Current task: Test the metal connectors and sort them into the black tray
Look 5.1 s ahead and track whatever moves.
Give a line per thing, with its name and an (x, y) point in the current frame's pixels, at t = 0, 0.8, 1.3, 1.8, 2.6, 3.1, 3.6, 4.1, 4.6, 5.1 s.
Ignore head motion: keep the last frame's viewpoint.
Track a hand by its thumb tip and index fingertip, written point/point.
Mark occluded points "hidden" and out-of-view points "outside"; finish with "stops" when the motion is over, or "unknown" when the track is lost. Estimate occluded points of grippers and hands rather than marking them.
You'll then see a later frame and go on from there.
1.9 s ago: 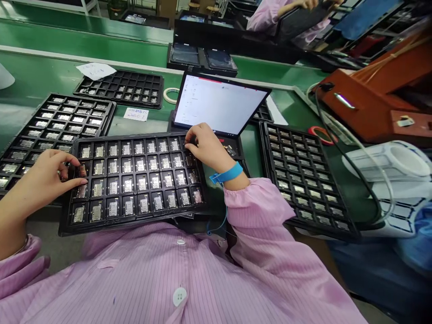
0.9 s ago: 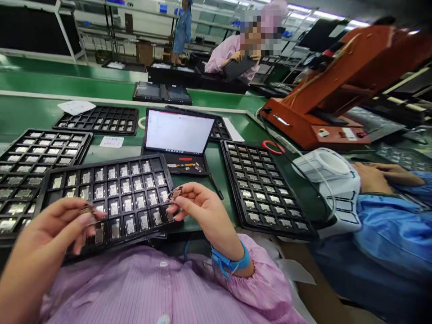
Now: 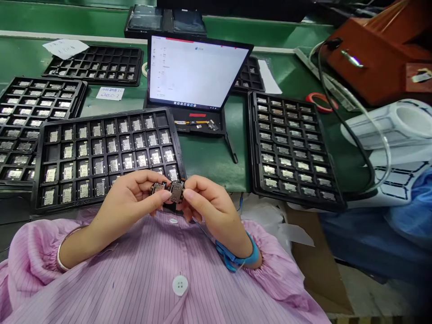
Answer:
small metal connector: (159, 190) (161, 193) (161, 192) (162, 190) (160, 191) (159, 189) (157, 188) (155, 187) (143, 180) (24, 125)
small metal connector: (177, 191) (175, 194) (174, 191) (174, 190) (173, 191) (172, 191) (169, 189) (166, 187) (161, 180) (163, 117)
left hand: (174, 192)/(170, 186) (161, 190)/(177, 186) (162, 186)/(176, 182) (163, 185)/(175, 184) (161, 186)/(172, 183) (160, 185)/(171, 184) (157, 182)/(168, 180) (156, 182)/(165, 180) (146, 175)/(155, 174) (30, 130)/(30, 122)
right hand: (183, 189)/(187, 202) (180, 192)/(189, 202) (180, 189)/(189, 201) (180, 188)/(190, 199) (179, 189)/(188, 200) (177, 188)/(186, 199) (175, 185)/(183, 197) (175, 182)/(180, 195) (166, 176)/(177, 186) (166, 116)/(171, 121)

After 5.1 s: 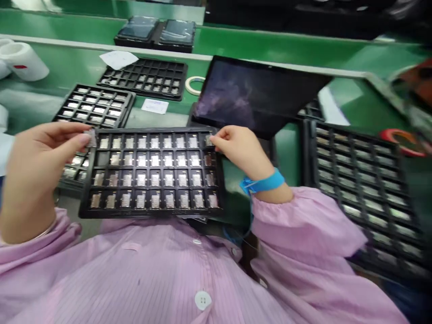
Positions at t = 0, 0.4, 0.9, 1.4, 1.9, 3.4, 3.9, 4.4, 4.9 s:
small metal connector: (91, 139) (100, 159) stops
small metal connector: (180, 142) (180, 142) (180, 142) (181, 142) (189, 152) (193, 162) stops
small metal connector: (193, 141) (193, 141) (193, 141) (202, 138) (200, 152) (203, 161) stops
left hand: (95, 143)/(94, 134) (104, 157)/(99, 157) (157, 150)/(154, 148) (181, 148)/(178, 141) (197, 147)/(187, 142) (194, 159)/(191, 155) stops
right hand: (214, 139)/(220, 146) (209, 142)/(215, 145) (196, 142)/(195, 140) (204, 140)/(206, 137) (206, 147)/(208, 152) (206, 158)/(216, 163) stops

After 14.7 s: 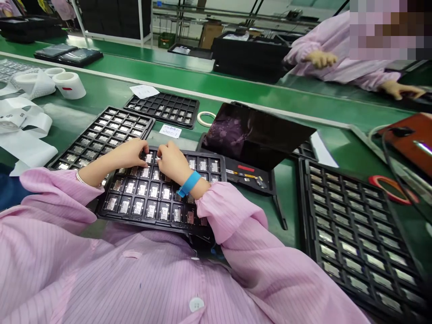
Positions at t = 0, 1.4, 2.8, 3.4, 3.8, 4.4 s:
small metal connector: (146, 158) (210, 206) (213, 223) stops
small metal connector: (158, 159) (213, 211) (222, 229) stops
left hand: (148, 166)/(147, 155) (202, 210)/(201, 205) (205, 223)/(207, 217) (204, 226)/(209, 220) stops
right hand: (161, 158)/(159, 156) (209, 208)/(217, 215) (220, 229)/(230, 239) stops

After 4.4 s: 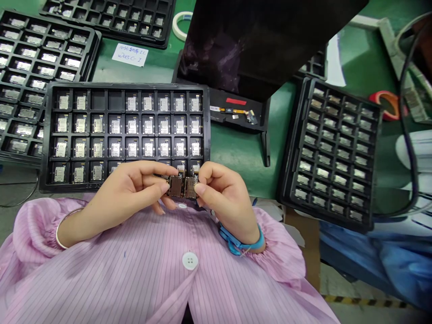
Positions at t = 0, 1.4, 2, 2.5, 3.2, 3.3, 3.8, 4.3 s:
small metal connector: (175, 186) (174, 186) (174, 186) (174, 186) (169, 184) (169, 183) (75, 102) (95, 95)
small metal connector: (190, 187) (189, 187) (189, 187) (190, 188) (184, 186) (183, 184) (88, 102) (114, 102)
left hand: (174, 184)/(180, 175) (171, 183)/(177, 175) (170, 184)/(177, 175) (172, 183)/(180, 175) (166, 173)/(174, 172) (171, 178)/(173, 172) (93, 107)/(86, 107) (108, 96)/(102, 91)
right hand: (191, 184)/(204, 190) (189, 184)/(202, 190) (191, 183)/(202, 191) (195, 180)/(204, 191) (189, 178)/(197, 190) (186, 177)/(193, 189) (205, 155)/(205, 165) (210, 169)/(211, 180)

